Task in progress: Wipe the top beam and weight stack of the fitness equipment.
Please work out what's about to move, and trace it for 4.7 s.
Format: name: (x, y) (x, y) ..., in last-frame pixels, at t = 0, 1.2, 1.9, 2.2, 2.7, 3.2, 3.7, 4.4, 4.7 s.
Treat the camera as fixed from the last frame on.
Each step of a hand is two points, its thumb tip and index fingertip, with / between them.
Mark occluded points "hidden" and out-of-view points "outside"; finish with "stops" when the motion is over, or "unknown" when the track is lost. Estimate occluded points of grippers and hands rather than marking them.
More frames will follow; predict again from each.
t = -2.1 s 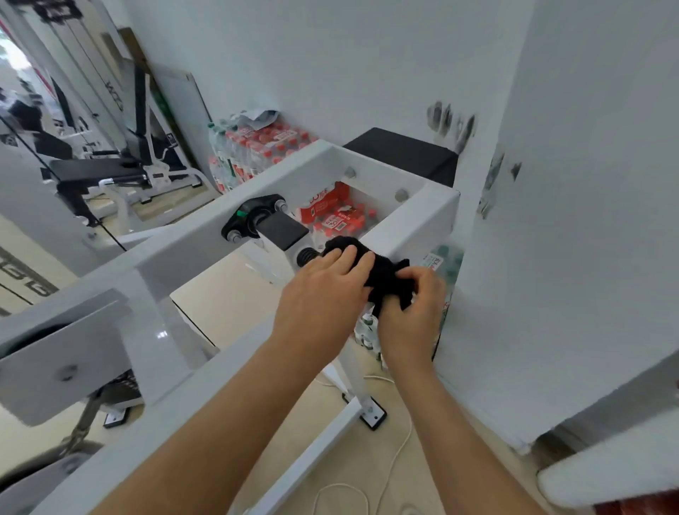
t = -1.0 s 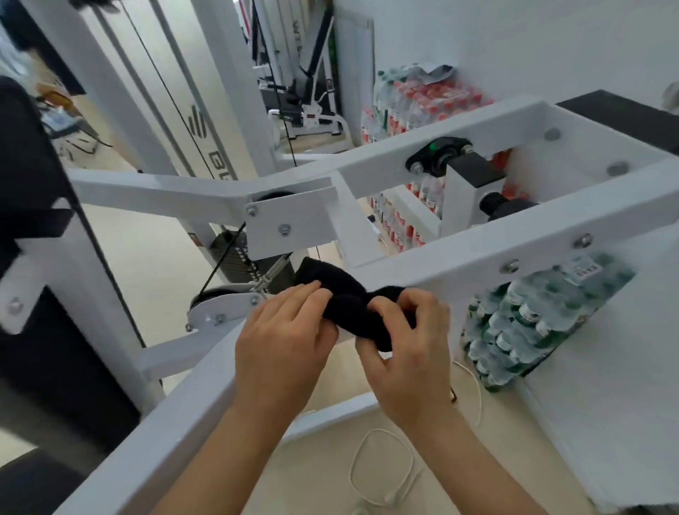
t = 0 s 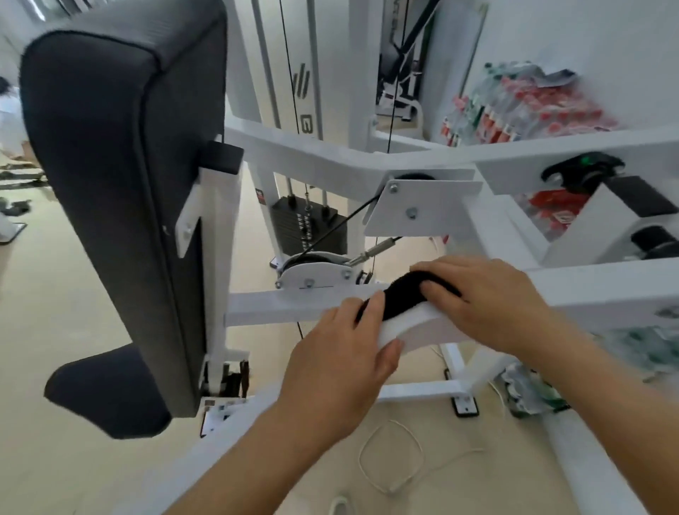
black cleaning cloth: (405, 293) (656, 467) (566, 345) (541, 324) (545, 283) (595, 278) (568, 297) (517, 311) (523, 311)
left hand: (395, 333)/(379, 292) (577, 391)/(570, 408) (554, 318)/(566, 325) (543, 300)/(540, 303) (575, 235)/(575, 246) (610, 289)/(592, 257) (555, 307)/(542, 277) (550, 310)/(541, 295) (511, 294)/(506, 288)
right hand: (418, 278)/(403, 267) outside (598, 310)/(618, 289) (569, 298)/(613, 283) (598, 244)/(662, 230) (590, 278)/(637, 269) (569, 316)/(592, 294) (541, 317)/(554, 298) (532, 319)/(551, 309)

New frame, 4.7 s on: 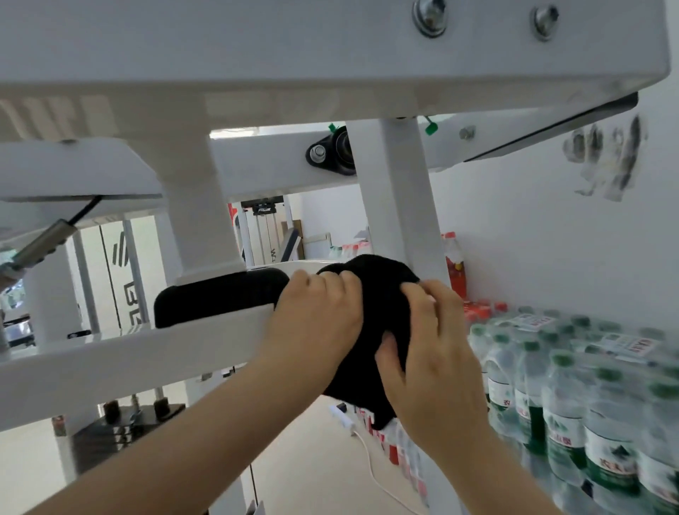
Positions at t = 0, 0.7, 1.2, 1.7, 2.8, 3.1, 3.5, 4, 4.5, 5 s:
black cleaning cloth: (377, 324) (284, 352) (275, 371) (33, 455) outside (88, 442) outside outside outside (168, 387)
left hand: (339, 298)/(335, 301) (242, 356)/(268, 308) (209, 377)/(239, 323) outside outside (105, 362)/(103, 322) outside outside outside (155, 433)/(156, 371)
right hand: (394, 328)/(402, 287) (281, 372)/(305, 306) (292, 386)/(320, 324) (22, 322)/(62, 339) (34, 451)/(16, 381) (107, 357)/(128, 317) outside (48, 403)/(77, 341) outside (232, 380)/(203, 348)

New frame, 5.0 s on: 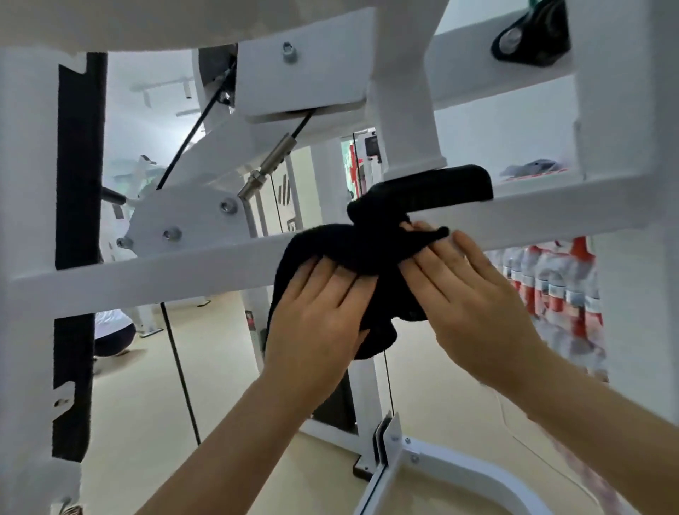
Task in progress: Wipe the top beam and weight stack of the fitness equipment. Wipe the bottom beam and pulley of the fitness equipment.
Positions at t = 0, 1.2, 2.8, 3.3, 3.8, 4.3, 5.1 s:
black cleaning cloth: (377, 271) (565, 249) (665, 335) (674, 413) outside outside (662, 416)
left hand: (370, 304)/(366, 257) (570, 244)/(553, 175) (641, 315)/(650, 316) unknown
right hand: (432, 271)/(401, 243) (583, 211)/(585, 171) outside (644, 381)/(670, 350) (638, 426)/outside outside (634, 372)/(669, 357)

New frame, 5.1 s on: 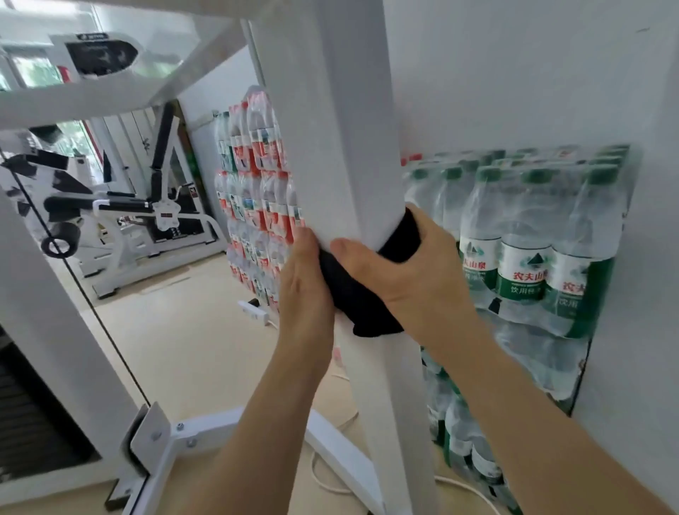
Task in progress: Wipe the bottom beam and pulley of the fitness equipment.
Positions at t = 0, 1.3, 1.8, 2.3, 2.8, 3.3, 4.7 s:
black cleaning cloth: (363, 297) (398, 463) (395, 445) outside outside outside outside
left hand: (303, 225)/(339, 226) (371, 451)/(386, 462) (374, 475)/(380, 428) outside/(393, 490) outside outside outside
right hand: (329, 251)/(360, 223) (385, 483)/(404, 429) (382, 472)/(404, 417) outside/(415, 488) outside outside outside

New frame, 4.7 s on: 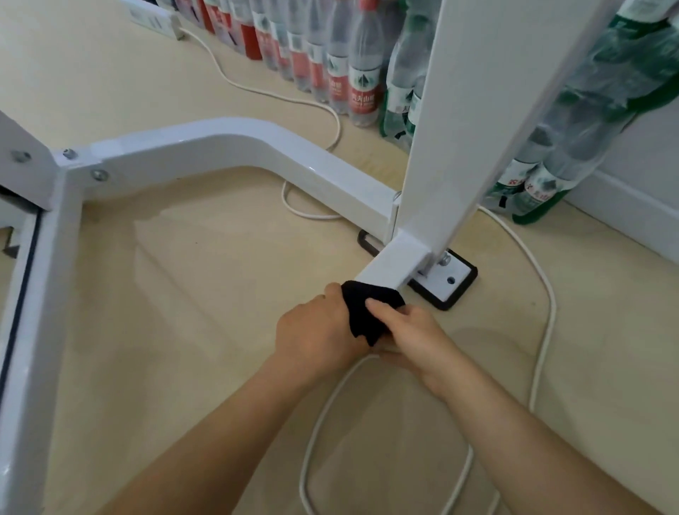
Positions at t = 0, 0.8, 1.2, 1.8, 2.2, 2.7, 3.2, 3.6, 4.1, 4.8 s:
black cleaning cloth: (366, 306) (297, 379) outside (354, 329) (330, 307) (339, 302) (353, 325) (364, 314) (352, 186) (346, 216)
left hand: (367, 324)/(339, 303) (295, 399)/(283, 355) outside/(148, 481) (358, 348)/(321, 288) (304, 356)/(298, 315) (329, 308)/(321, 290) (366, 288)/(359, 281) (354, 302)/(352, 266) (340, 172)/(343, 116) (364, 217)/(384, 181)
right hand: (366, 303)/(364, 310) (284, 378)/(315, 411) outside (378, 323)/(362, 285) (323, 289)/(331, 283) (346, 315)/(342, 279) (382, 304)/(374, 284) (378, 274)/(386, 275) (351, 210)/(346, 235) (352, 220)/(356, 191)

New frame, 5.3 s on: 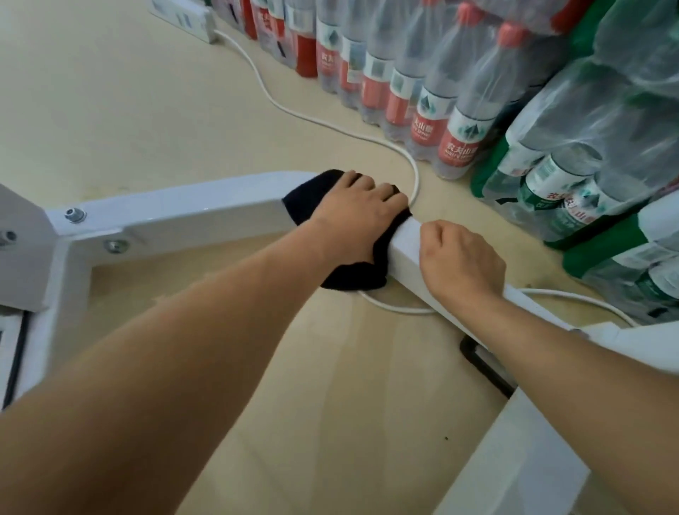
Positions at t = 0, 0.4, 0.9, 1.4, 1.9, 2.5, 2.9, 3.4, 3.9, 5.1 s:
black cleaning cloth: (350, 228) (253, 205) (338, 209) (214, 218) (403, 251) (513, 338) (458, 323) (382, 283) (398, 271) (92, 292)
left hand: (381, 258)/(398, 208) (251, 225)/(236, 172) (345, 224)/(369, 175) (230, 230)/(216, 172) (482, 294)/(491, 255) (492, 402)/(517, 412) (484, 412)/(500, 365) (356, 288)/(352, 236) (392, 244)/(396, 225) (114, 366)/(78, 332)
right hand: (436, 221)/(433, 244) (421, 217)/(427, 229) (429, 219)/(435, 246) (425, 222)/(432, 244) (474, 246)/(464, 220) (477, 336)/(487, 304) (457, 325)/(481, 251) (336, 234)/(351, 163) (419, 259)/(426, 225) (387, 217)/(413, 221)

